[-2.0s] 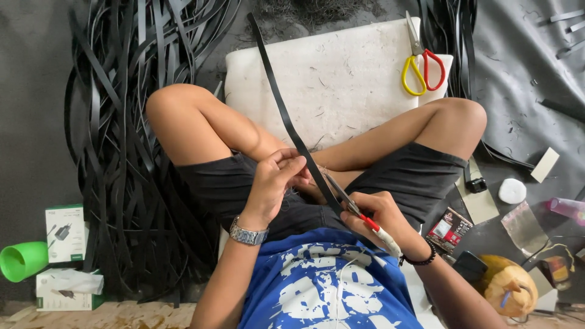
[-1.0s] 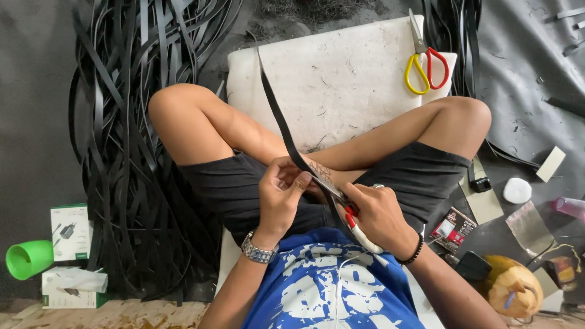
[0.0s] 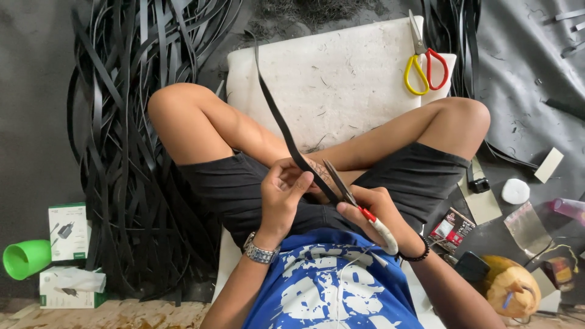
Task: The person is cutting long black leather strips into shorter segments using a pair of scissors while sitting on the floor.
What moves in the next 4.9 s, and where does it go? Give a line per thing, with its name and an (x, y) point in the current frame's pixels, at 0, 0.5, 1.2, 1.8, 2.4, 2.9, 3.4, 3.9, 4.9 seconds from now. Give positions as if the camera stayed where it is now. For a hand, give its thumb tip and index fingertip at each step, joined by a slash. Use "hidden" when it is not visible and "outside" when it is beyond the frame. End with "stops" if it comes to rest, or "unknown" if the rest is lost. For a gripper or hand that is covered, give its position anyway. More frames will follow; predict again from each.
red and white handled scissors: (363, 211) (366, 215) (346, 212) (346, 212) (345, 212) (346, 212) (377, 172) (419, 163) (426, 170)
left hand: (309, 173)/(303, 164) (287, 154)/(281, 143) (310, 171)/(301, 158) (308, 171)/(300, 159) (308, 171)/(299, 160) (308, 174)/(301, 163) (303, 172)/(296, 161) (297, 167)/(294, 152) (296, 156)/(290, 141)
right hand: (337, 207)/(350, 219) (346, 212)/(354, 209) (338, 208)/(347, 205) (336, 207)/(343, 204) (342, 208)/(347, 203) (342, 207)/(347, 204) (378, 181)/(385, 167) (404, 191)/(394, 184) (355, 230)/(342, 216)

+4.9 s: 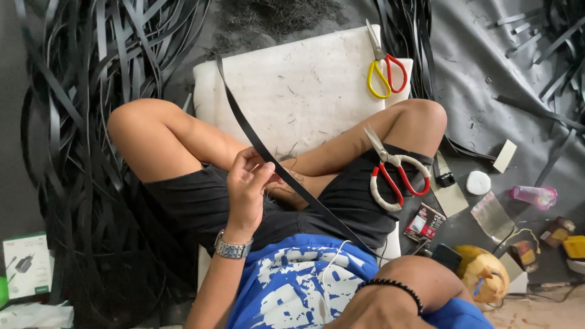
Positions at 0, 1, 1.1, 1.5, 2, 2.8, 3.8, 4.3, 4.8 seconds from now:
long black leather strip: (292, 183) (286, 181) (286, 181) (291, 181) (303, 191) (309, 200) (302, 202) (309, 203) (310, 203)
red and white handled scissors: (392, 166) (389, 162) (390, 161) (339, 207) (326, 209) (327, 209) (342, 202) (326, 208) (327, 208)
left hand: (272, 163)/(264, 149) (272, 167)/(261, 147) (273, 167)/(261, 146) (280, 171)/(267, 153) (289, 176)/(273, 160) (299, 187)/(284, 168) (271, 165)/(260, 141) (289, 178)/(272, 157) (287, 179)/(270, 159)
right hand: (332, 230)/(319, 217) (387, 185)/(399, 165) (391, 182)/(403, 163) (322, 219)/(325, 191) (313, 208)/(328, 204) (316, 209)/(330, 205) (321, 198)/(329, 203) (316, 205)/(328, 201) (314, 208)/(330, 206)

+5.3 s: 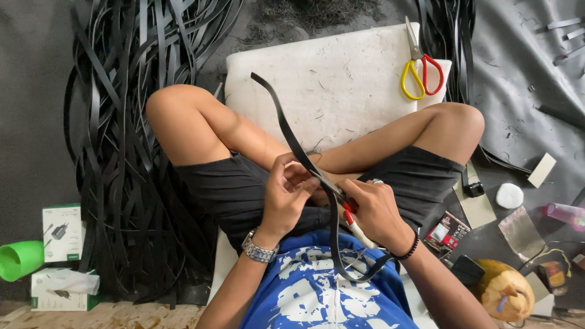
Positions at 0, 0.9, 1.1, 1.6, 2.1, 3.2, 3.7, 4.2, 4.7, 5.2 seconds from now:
long black leather strip: (333, 205) (333, 211) (337, 209) (338, 215) (338, 219) (337, 189) (334, 222) (334, 226) (337, 237) (337, 238)
red and white handled scissors: (346, 207) (356, 202) (362, 195) (347, 208) (346, 207) (368, 199) (351, 206) (346, 206) (347, 207) (358, 202)
left hand: (315, 179)/(300, 158) (312, 160)/(307, 143) (305, 159)/(298, 138) (311, 173)/(300, 151) (314, 178)/(300, 153) (301, 163)/(284, 126) (300, 158)/(275, 124) (309, 167)/(289, 134) (322, 179)/(303, 141) (314, 170)/(300, 139)
right hand: (339, 209)/(352, 205) (329, 199)/(341, 208) (340, 188)/(354, 191) (339, 201)/(352, 202) (340, 201)/(351, 200) (345, 199)/(353, 200) (335, 210)/(342, 192) (335, 202)/(350, 202) (342, 198)/(352, 199) (333, 197)/(341, 206)

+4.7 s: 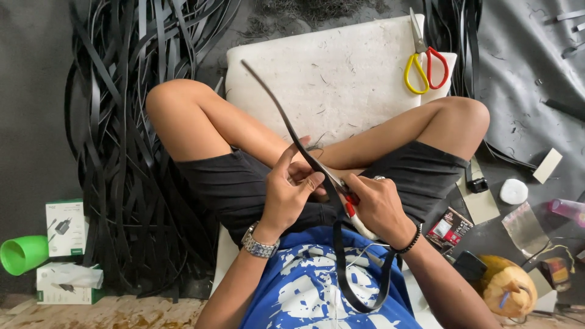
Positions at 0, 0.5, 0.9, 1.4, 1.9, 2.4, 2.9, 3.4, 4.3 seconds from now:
red and white handled scissors: (348, 203) (359, 199) (364, 192) (346, 203) (341, 201) (343, 201) (356, 198) (353, 195) (339, 201)
left hand: (322, 175)/(304, 136) (315, 166)/(300, 134) (292, 150)/(288, 127) (286, 144)/(279, 130) (297, 155)/(293, 143) (302, 162)/(299, 150) (302, 162)/(299, 147) (313, 169)/(310, 151) (305, 160)/(272, 124)
right hand: (344, 194)/(354, 195) (333, 194)/(341, 203) (343, 190)/(345, 196) (329, 203)/(335, 192) (330, 197)/(331, 184) (330, 197)/(336, 188) (332, 195)/(344, 195) (328, 193)/(339, 197) (330, 194)/(331, 182)

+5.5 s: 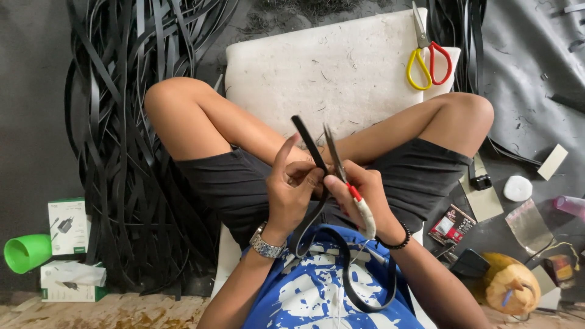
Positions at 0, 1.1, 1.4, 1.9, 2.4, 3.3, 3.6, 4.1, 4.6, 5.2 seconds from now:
long black leather strip: (338, 238) (340, 232) (342, 232) (341, 232) (342, 232) (341, 231) (339, 231) (335, 216) (336, 149) (365, 97)
red and white handled scissors: (353, 190) (338, 197) (339, 196) (345, 192) (342, 193) (400, 172) stops
left hand: (320, 168)/(292, 133) (304, 159)/(284, 132) (314, 164)/(296, 137) (315, 167)/(297, 138) (320, 167)/(305, 138) (306, 156)/(288, 123) (299, 125)/(282, 99) (309, 120)/(298, 112) (250, 109)/(235, 89) (255, 206)/(265, 194)
right hand: (329, 180)/(333, 190) (329, 190)/(333, 182) (326, 190)/(334, 181) (334, 186)/(341, 184) (331, 186)/(338, 182) (396, 186)/(409, 161) (356, 197)/(351, 175) (325, 169)/(319, 145) (363, 182)/(352, 161) (475, 6)/(470, 4)

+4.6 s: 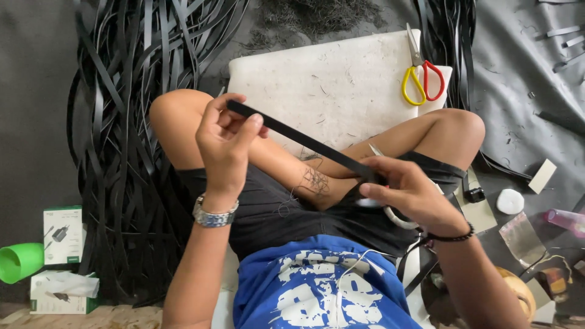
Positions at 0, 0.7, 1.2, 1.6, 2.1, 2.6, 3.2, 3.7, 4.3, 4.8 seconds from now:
long black leather strip: (338, 157) (365, 109) (282, 60) (267, 92) (278, 97) (279, 99) (280, 101) (282, 101) (287, 103) (272, 99)
red and white handled scissors: (391, 183) (391, 183) (391, 183) (394, 172) (357, 212) (345, 214) (346, 216) (345, 216) (353, 208) (352, 212)
left hand: (257, 118)/(244, 99) (258, 212)/(268, 201) (292, 145)/(291, 129) (292, 154)/(286, 133) (307, 172)/(295, 149) (307, 177)/(294, 156) (308, 179)/(294, 157) (309, 182)/(296, 162) (317, 187)/(304, 164) (302, 165)/(281, 131)
right hand: (364, 189)/(353, 169) (467, 28)/(462, 26) unknown

